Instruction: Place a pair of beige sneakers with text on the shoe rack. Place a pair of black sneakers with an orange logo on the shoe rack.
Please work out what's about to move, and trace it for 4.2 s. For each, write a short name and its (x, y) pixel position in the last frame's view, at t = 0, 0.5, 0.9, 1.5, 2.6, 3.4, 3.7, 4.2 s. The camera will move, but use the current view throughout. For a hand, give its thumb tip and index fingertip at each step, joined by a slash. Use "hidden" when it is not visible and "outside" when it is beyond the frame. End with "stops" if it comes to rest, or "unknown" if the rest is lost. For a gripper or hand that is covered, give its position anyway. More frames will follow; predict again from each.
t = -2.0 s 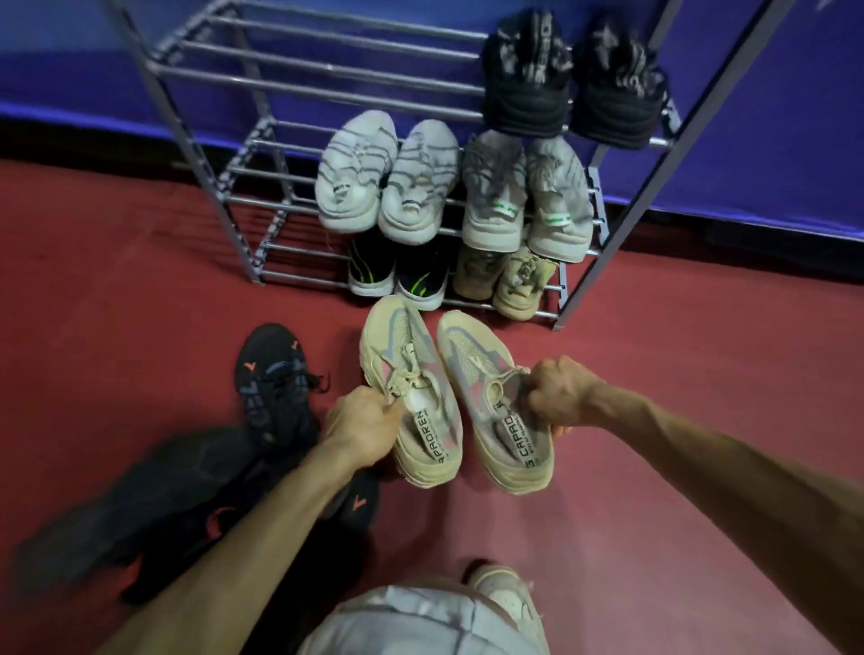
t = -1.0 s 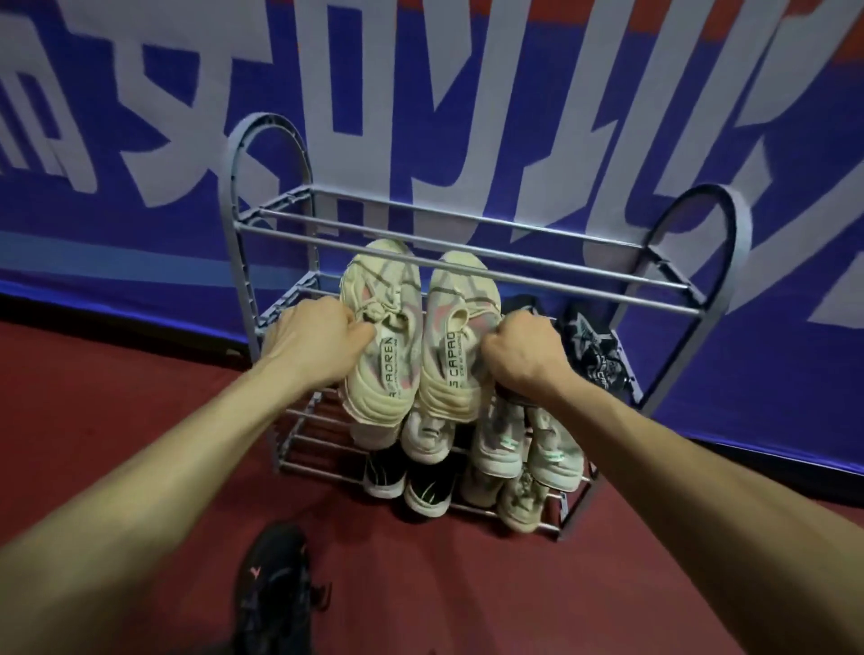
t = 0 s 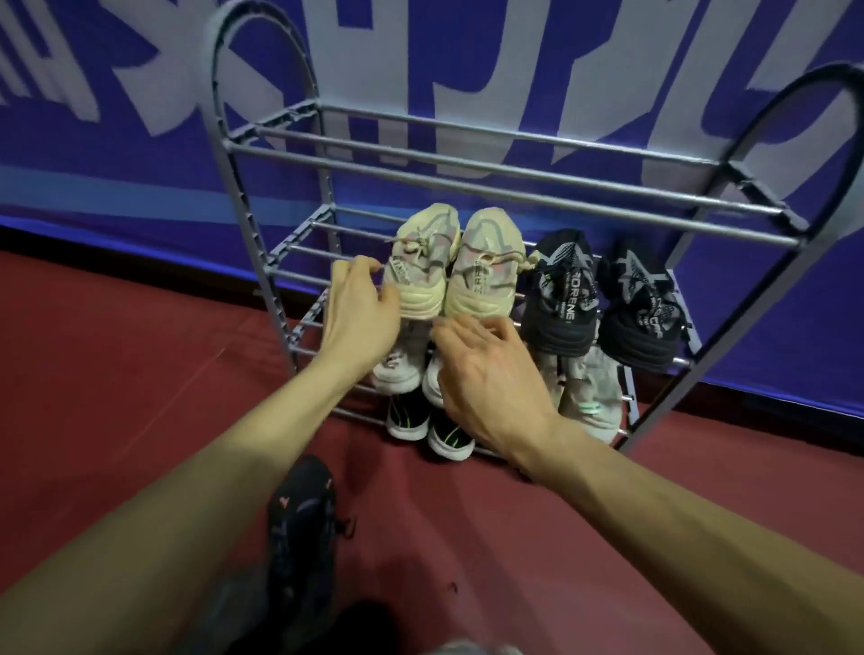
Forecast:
black sneaker with orange logo (left shoe): (302, 540) (302, 540) (302, 540) (280, 565) outside (299, 581) (347, 584) (348, 576)
black sneaker with orange logo (right shoe): (358, 632) (358, 632) (358, 632) (358, 632) (358, 632) outside (362, 605) (379, 591)
left hand: (389, 280)/(377, 264) (276, 551)/(291, 549) (288, 579)/(285, 602) (232, 603)/(232, 627) outside (252, 613)/(250, 616) (304, 615)/(302, 616) (309, 605)/(304, 610)
right hand: (454, 367)/(447, 350) (382, 547)/(384, 530) (374, 578)/(368, 551) (378, 599)/(388, 576) (328, 579)/(349, 571) (441, 505)/(453, 500) (418, 573)/(434, 594) (437, 580)/(439, 583)

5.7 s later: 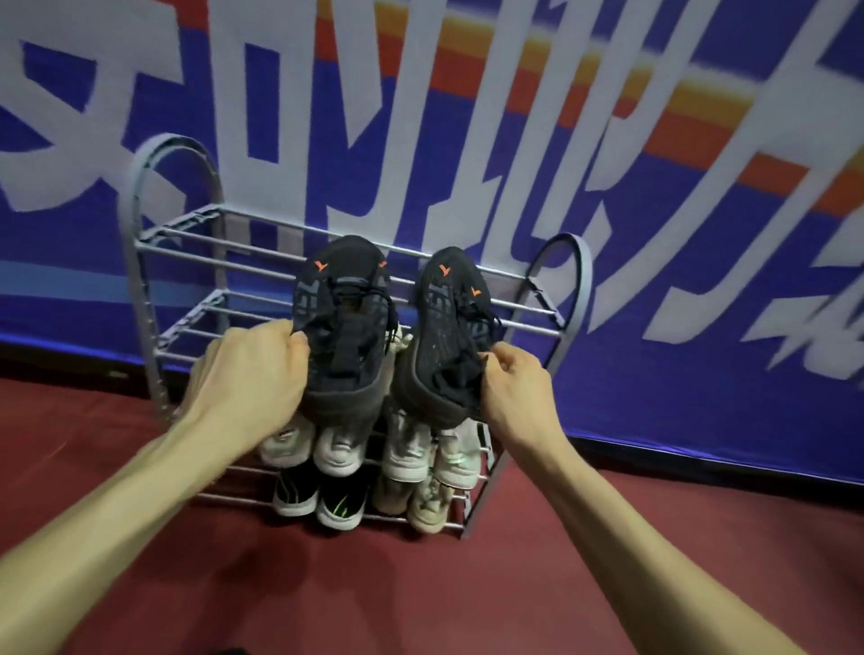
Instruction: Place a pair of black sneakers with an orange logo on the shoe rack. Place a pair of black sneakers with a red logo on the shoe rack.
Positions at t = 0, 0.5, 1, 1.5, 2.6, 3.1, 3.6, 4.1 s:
black sneaker with orange logo (left shoe): (344, 327) (461, 288) stops
black sneaker with orange logo (right shoe): (448, 335) (521, 293) (521, 302) hidden hidden hidden hidden hidden
left hand: (298, 330)/(278, 363) (432, 267)/(423, 271) (425, 262)/(418, 276) (242, 550)/(237, 575) outside outside outside outside
right hand: (487, 356)/(489, 384) (554, 267)/(555, 285) (564, 308)/(558, 309) (283, 549)/(289, 538) outside outside outside (96, 587)/(100, 589)

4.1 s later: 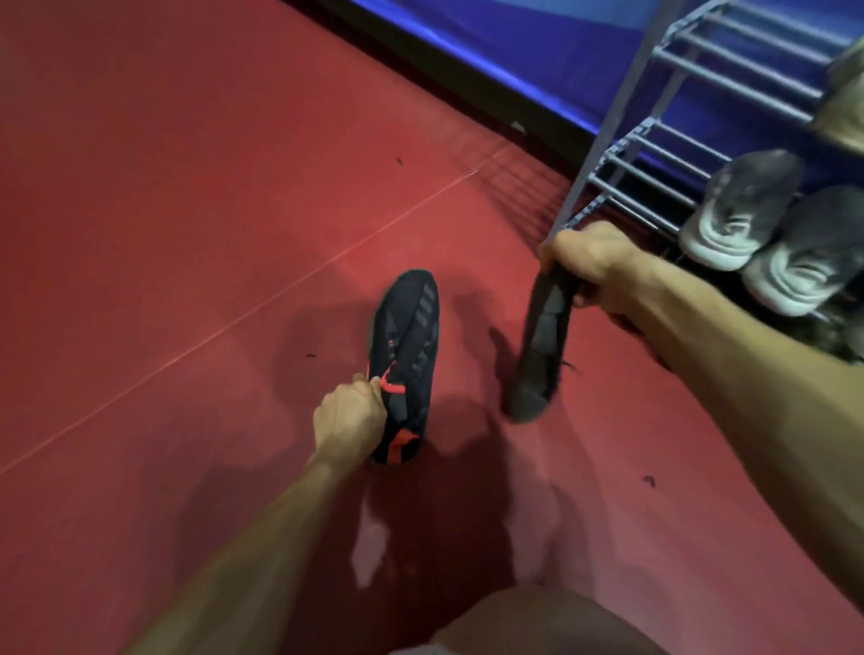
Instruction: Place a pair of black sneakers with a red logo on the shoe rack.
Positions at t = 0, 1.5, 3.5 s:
black sneaker with red tabs (left shoe): (402, 365) outside outside
left hand: (375, 377)/(361, 392) (605, 43)/(559, 114) outside
right hand: (547, 268)/(553, 270) outside outside

